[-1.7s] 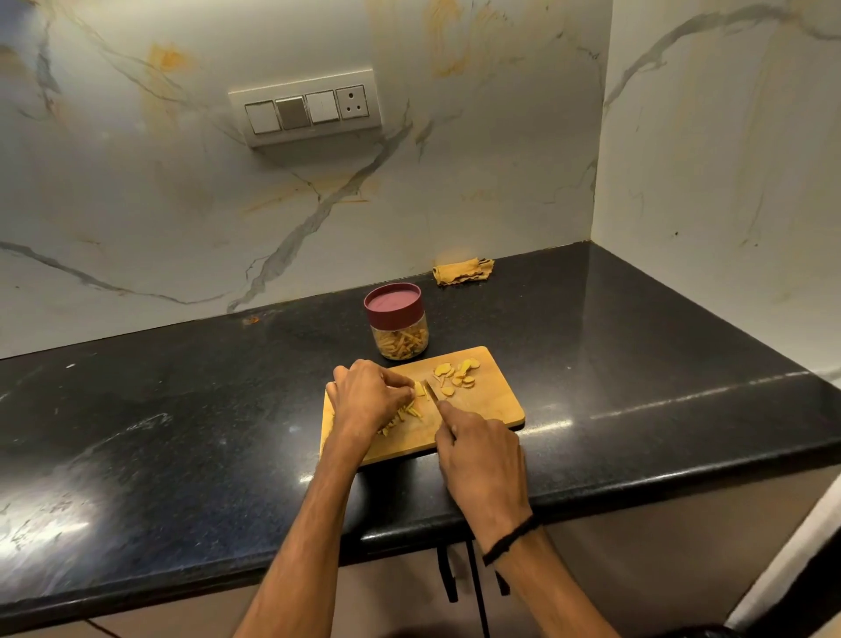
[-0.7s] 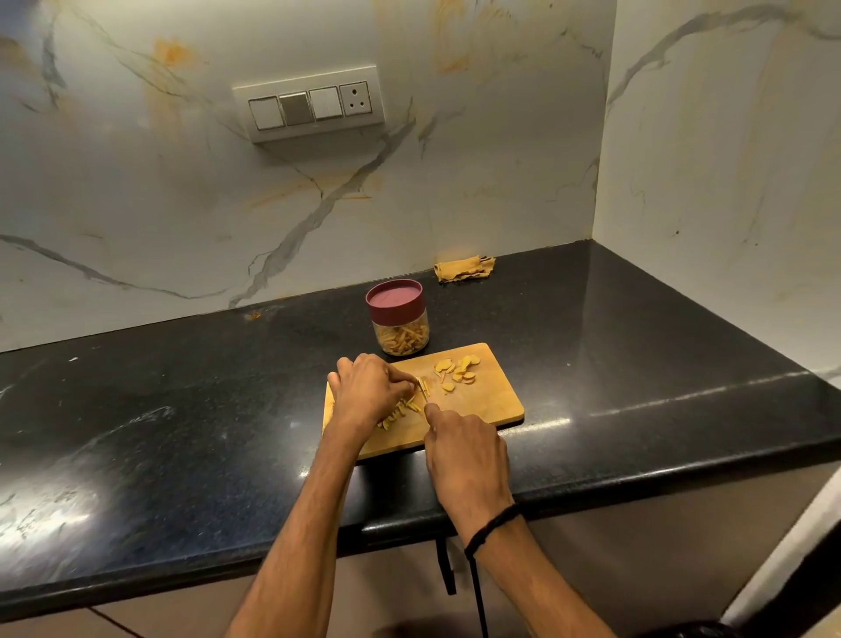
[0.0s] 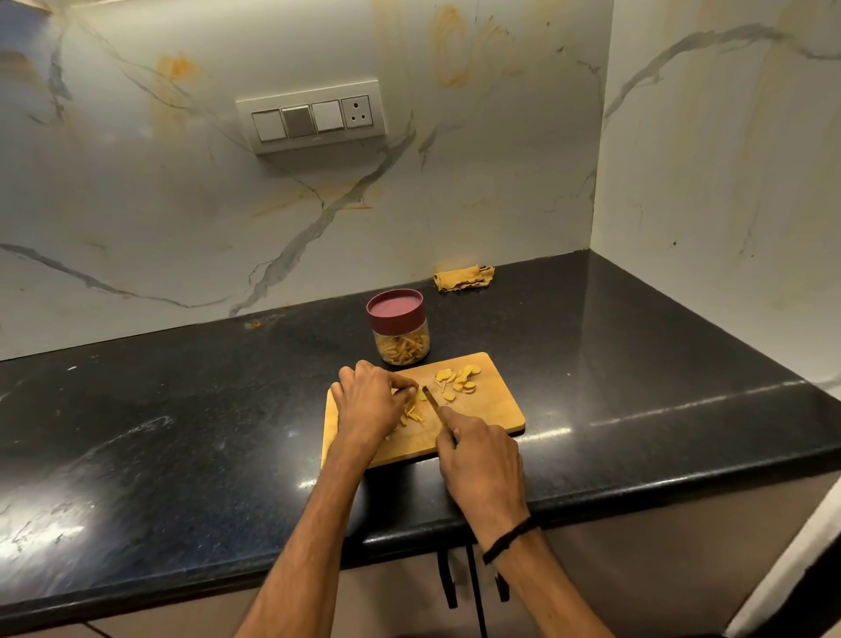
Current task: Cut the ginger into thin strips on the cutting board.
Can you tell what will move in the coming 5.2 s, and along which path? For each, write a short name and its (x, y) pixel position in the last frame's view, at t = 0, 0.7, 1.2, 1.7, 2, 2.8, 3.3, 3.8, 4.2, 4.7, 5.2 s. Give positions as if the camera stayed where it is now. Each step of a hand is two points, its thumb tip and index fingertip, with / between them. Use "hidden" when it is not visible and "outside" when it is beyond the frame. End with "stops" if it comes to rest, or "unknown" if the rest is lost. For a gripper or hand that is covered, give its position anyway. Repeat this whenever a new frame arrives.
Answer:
green-handled knife: (439, 412) (432, 414) (452, 412) (455, 408) (452, 410) (433, 420) (475, 420) (462, 390) (460, 389) (456, 395) (454, 402)
left hand: (412, 386)/(410, 375) (403, 380)/(400, 369) (407, 377)/(404, 367) (412, 375)/(408, 365) (419, 377)/(412, 366) (426, 376)/(427, 370) (429, 385)/(425, 382) (432, 382)/(431, 372) (433, 393)/(418, 383) (435, 394)/(426, 376) (432, 397)/(425, 376)
right hand: (441, 414)/(443, 384) (433, 416)/(434, 385) (456, 405)/(456, 374) (460, 408)/(464, 374) (454, 411)/(457, 379) (433, 418)/(431, 387) (473, 422)/(475, 384) (457, 395)/(458, 368) (457, 393)/(460, 368) (454, 400)/(454, 373) (452, 403)/(452, 374)

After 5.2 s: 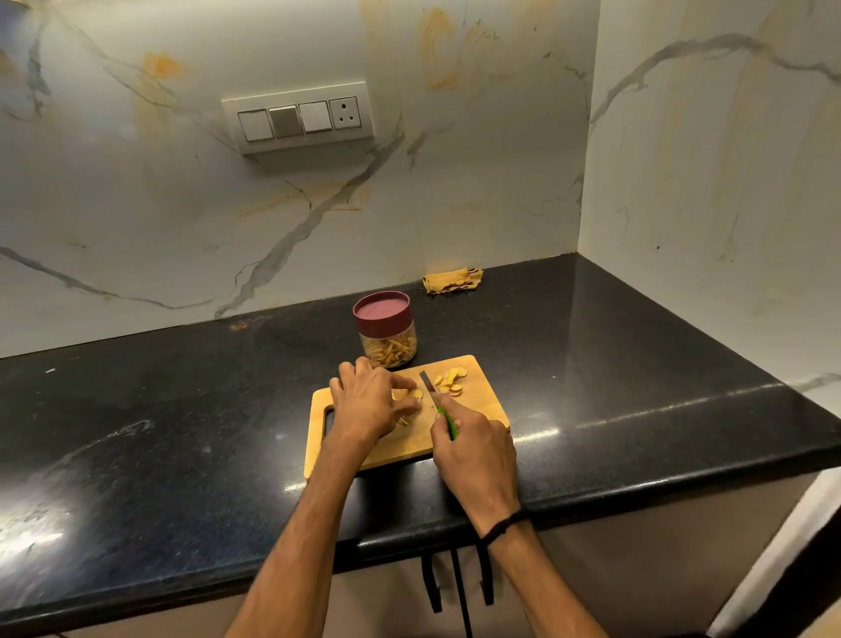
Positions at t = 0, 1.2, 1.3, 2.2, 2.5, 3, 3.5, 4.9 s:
green-handled knife: (439, 405) (440, 419) (434, 410) (441, 418) (424, 406) (426, 417) (429, 405) (435, 418)
right hand: (436, 406)/(437, 376) (443, 426)/(442, 390) (439, 415)/(438, 381) (444, 428)/(443, 390) (428, 406)/(425, 376) (434, 426)/(430, 395) (436, 408)/(434, 376) (442, 427)/(437, 392)

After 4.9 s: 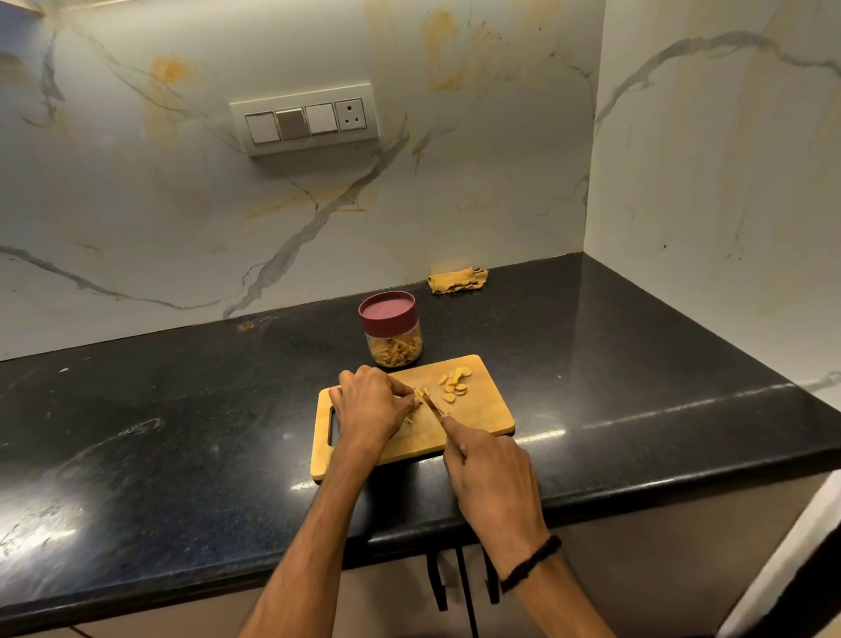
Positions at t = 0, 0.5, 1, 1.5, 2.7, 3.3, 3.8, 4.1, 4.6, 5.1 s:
green-handled knife: (440, 417) (442, 408) (428, 406) (424, 404) (430, 408) (425, 404) (425, 412) (430, 421) (450, 418) (442, 412)
left hand: (415, 395)/(405, 387) (412, 392)/(404, 385) (413, 392)/(404, 386) (413, 392)/(404, 385) (412, 393)/(402, 385) (413, 391)/(401, 385) (411, 390)/(401, 387) (413, 392)/(402, 390) (400, 381)/(395, 376) (394, 370)/(393, 366)
right hand: (447, 426)/(442, 392) (446, 408)/(445, 379) (431, 404)/(427, 377) (432, 405)/(425, 379) (438, 413)/(432, 384) (431, 409)/(426, 382) (430, 415)/(421, 397) (438, 436)/(433, 414) (455, 430)/(451, 395) (447, 419)/(445, 387)

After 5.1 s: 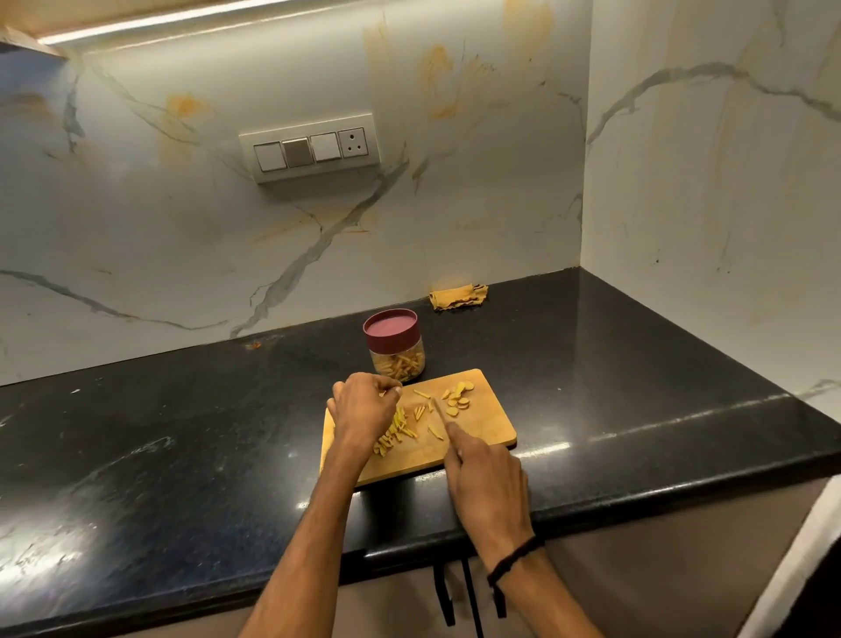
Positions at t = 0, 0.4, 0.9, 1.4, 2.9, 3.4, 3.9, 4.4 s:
green-handled knife: (445, 425) (445, 411) (441, 443) (499, 394) (480, 409) (457, 424) (440, 432) (437, 429)
large ginger slice: (464, 387) (464, 387) (464, 387) (464, 387) (428, 415) stops
left hand: (398, 385)/(397, 382) (386, 386)/(402, 373) (399, 392)/(413, 374) (445, 388)/(441, 374) (429, 413)/(428, 401) (428, 421)/(422, 404) stops
right hand: (450, 432)/(448, 401) (450, 411)/(447, 384) (438, 461)/(442, 419) (501, 401)/(505, 380) (482, 418)/(480, 391) (458, 427)/(455, 399) (441, 432)/(439, 403) (436, 432)/(435, 400)

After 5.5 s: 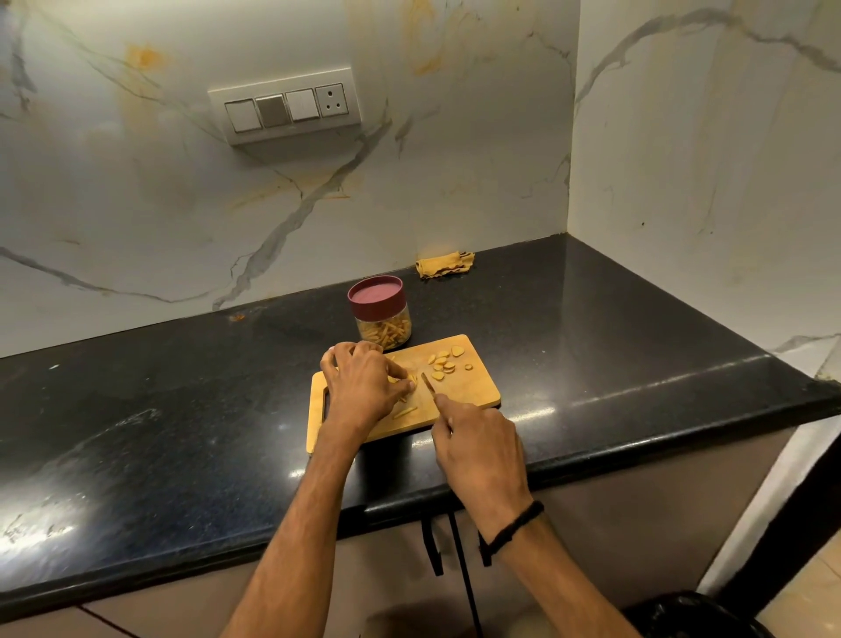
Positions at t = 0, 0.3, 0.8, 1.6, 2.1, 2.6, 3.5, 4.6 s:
green-handled knife: (435, 397) (422, 388) (419, 391) (420, 386) (422, 397) (437, 401) (439, 392) (430, 391)
left hand: (413, 380)/(404, 371) (413, 379)/(405, 371) (412, 379)/(403, 373) (410, 379)/(401, 374) (408, 375)/(393, 370) (406, 381)/(399, 367) (407, 380)/(404, 372) (390, 348)/(387, 340)
right hand: (435, 405)/(430, 381) (424, 389)/(417, 370) (421, 394)/(413, 379) (424, 390)/(419, 366) (428, 405)/(423, 388) (443, 407)/(437, 377) (443, 398)/(441, 368) (431, 400)/(431, 367)

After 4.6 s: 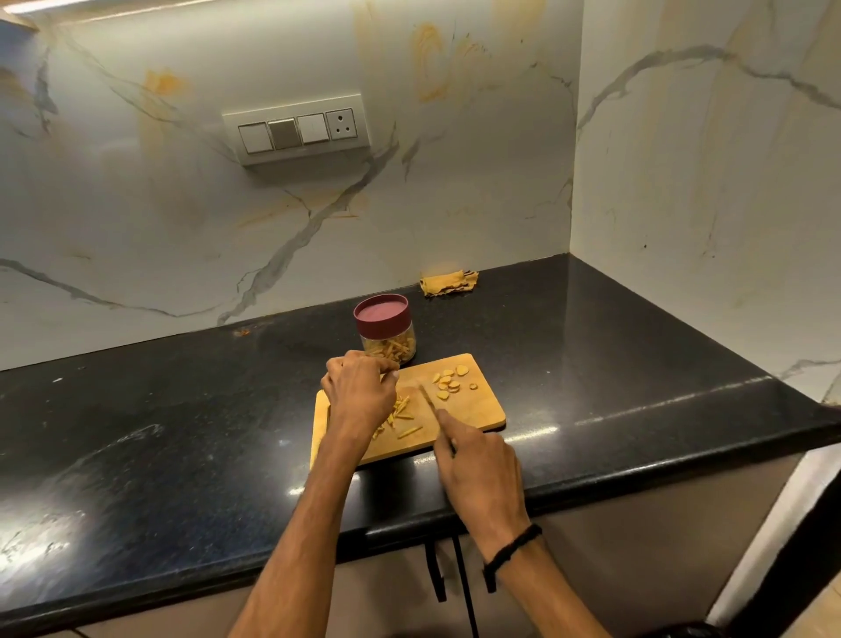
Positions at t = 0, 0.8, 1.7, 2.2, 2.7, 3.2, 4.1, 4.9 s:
green-handled knife: (435, 412) (491, 371) (463, 395) (459, 398) (458, 396) (443, 404) (449, 421) (444, 405)
small ginger slice: (461, 371) (464, 369) (430, 386) (428, 392) stops
left hand: (395, 367)/(392, 359) (469, 367)/(464, 359) (429, 378)/(430, 374) (426, 387)/(418, 375) (423, 391)/(417, 377) stops
right hand: (437, 421)/(436, 387) (495, 379)/(498, 362) (469, 401)/(460, 379) (463, 401)/(455, 378) (460, 400)/(456, 376) (445, 403)/(443, 376) (452, 432)/(448, 403) (444, 412)/(441, 382)

